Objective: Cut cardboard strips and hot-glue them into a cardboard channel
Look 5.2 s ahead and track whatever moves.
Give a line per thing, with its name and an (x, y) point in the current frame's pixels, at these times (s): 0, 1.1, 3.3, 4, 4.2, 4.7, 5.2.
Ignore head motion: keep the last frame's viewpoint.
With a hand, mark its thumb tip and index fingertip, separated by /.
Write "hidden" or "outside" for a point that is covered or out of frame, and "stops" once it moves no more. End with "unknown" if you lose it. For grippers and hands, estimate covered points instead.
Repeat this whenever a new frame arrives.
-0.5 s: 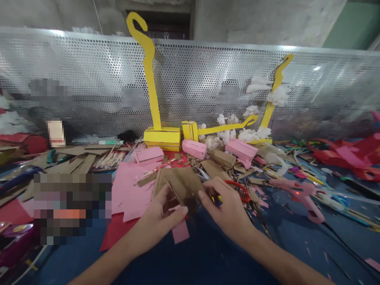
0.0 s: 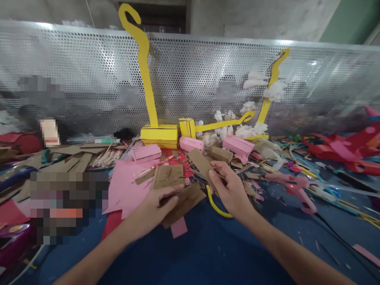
pink hot glue gun: (295, 185) (295, 185) hidden (241, 175) (220, 179) (210, 196) (206, 200)
angled cardboard channel piece: (185, 203) (183, 201) (190, 218) (215, 231) (212, 232) (208, 224) (209, 225)
flat cardboard strip: (202, 166) hidden (160, 217) stops
left hand: (181, 198)/(188, 189) (168, 192)/(167, 192) (187, 208)/(192, 209) (201, 232)/(198, 226) (190, 230)/(187, 224) (178, 233)/(184, 223) (175, 234)/(185, 227)
right hand: (210, 172)/(208, 168) (306, 203)/(318, 200) unknown

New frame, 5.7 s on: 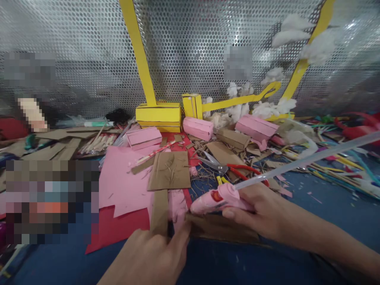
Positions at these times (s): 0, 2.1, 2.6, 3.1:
pink hot glue gun: (220, 199) (242, 198) (238, 199) (234, 200)
angled cardboard channel piece: (222, 228) (221, 228) (213, 229) (208, 228)
left hand: (170, 243)/(188, 226) (170, 240)/(186, 223) (149, 240)/(178, 220) (157, 226)/(172, 223)
right hand: (222, 210)/(235, 216) (245, 207)/(256, 212) unknown

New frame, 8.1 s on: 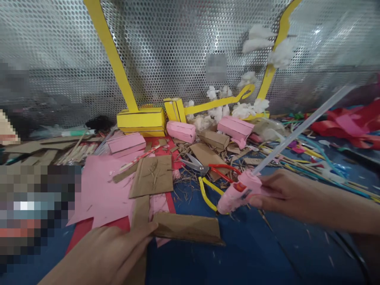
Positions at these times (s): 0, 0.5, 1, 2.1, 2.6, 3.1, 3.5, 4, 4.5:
pink hot glue gun: hidden hidden (311, 157) (299, 168) stops
angled cardboard channel piece: (188, 228) (186, 225) (185, 224) (192, 224) (188, 224) (162, 234) (159, 238) (163, 234) (165, 235)
flat cardboard strip: (140, 226) (140, 226) (140, 226) (143, 228) (130, 195) (148, 161) (162, 183) (171, 194) (174, 206)
left hand: (139, 237)/(153, 230) (142, 233)/(158, 226) (145, 232)/(157, 227) (144, 249)/(121, 248) (109, 234)/(101, 251) (131, 179)/(126, 186) (134, 188)/(142, 193) (146, 200)/(152, 206) (151, 211)/(157, 209)

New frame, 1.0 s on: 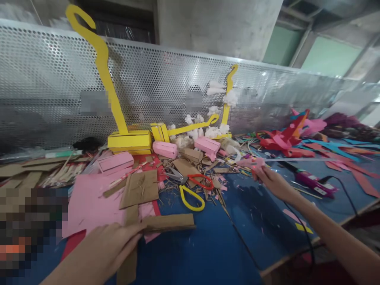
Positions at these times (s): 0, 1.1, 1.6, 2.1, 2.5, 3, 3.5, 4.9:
pink hot glue gun: (254, 165) (246, 172) stops
angled cardboard channel piece: (169, 223) (173, 222) (170, 222) (149, 234) (148, 235) (151, 233) stops
flat cardboard strip: (129, 245) (131, 239) (120, 207) (137, 176) (149, 194) (156, 203) (159, 214) (160, 217)
left hand: (135, 233)/(145, 231) (136, 244)/(114, 250) (110, 231)/(99, 248) (128, 186)/(122, 194) (129, 194)/(133, 199) (137, 204)/(142, 211) (141, 214)/(145, 214) (141, 217)/(143, 221)
right hand: (252, 171)/(250, 167) (230, 248)/(224, 241) (192, 223)/(188, 227) (170, 225)/(169, 226) (162, 228)/(161, 226) (169, 230)/(164, 234) (169, 230)/(163, 233) (169, 228)/(162, 231)

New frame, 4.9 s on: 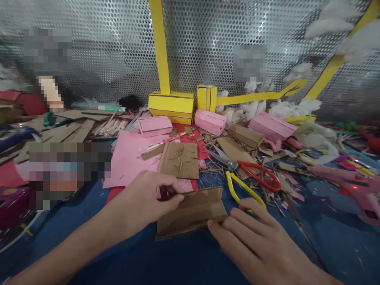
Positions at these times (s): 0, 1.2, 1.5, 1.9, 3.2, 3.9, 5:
left hand: (181, 196)/(182, 200) (182, 198)/(185, 202) (182, 199)/(183, 203) (182, 199)/(183, 204) (182, 200)/(185, 206) (148, 223)/(152, 228) (147, 223)/(149, 234)

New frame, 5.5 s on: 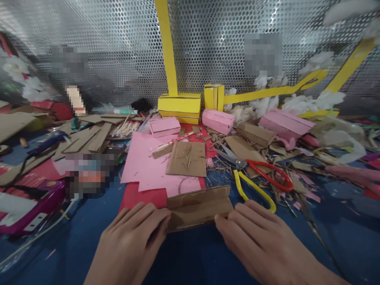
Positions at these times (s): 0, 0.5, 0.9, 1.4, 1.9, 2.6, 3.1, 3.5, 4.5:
left hand: (160, 218)/(167, 216) (156, 229)/(170, 218) (154, 232)/(167, 218) (155, 235)/(168, 216) (152, 241)/(173, 218) (153, 237)/(172, 214) (157, 244)/(174, 214) (154, 245)/(174, 215) (154, 249)/(171, 215)

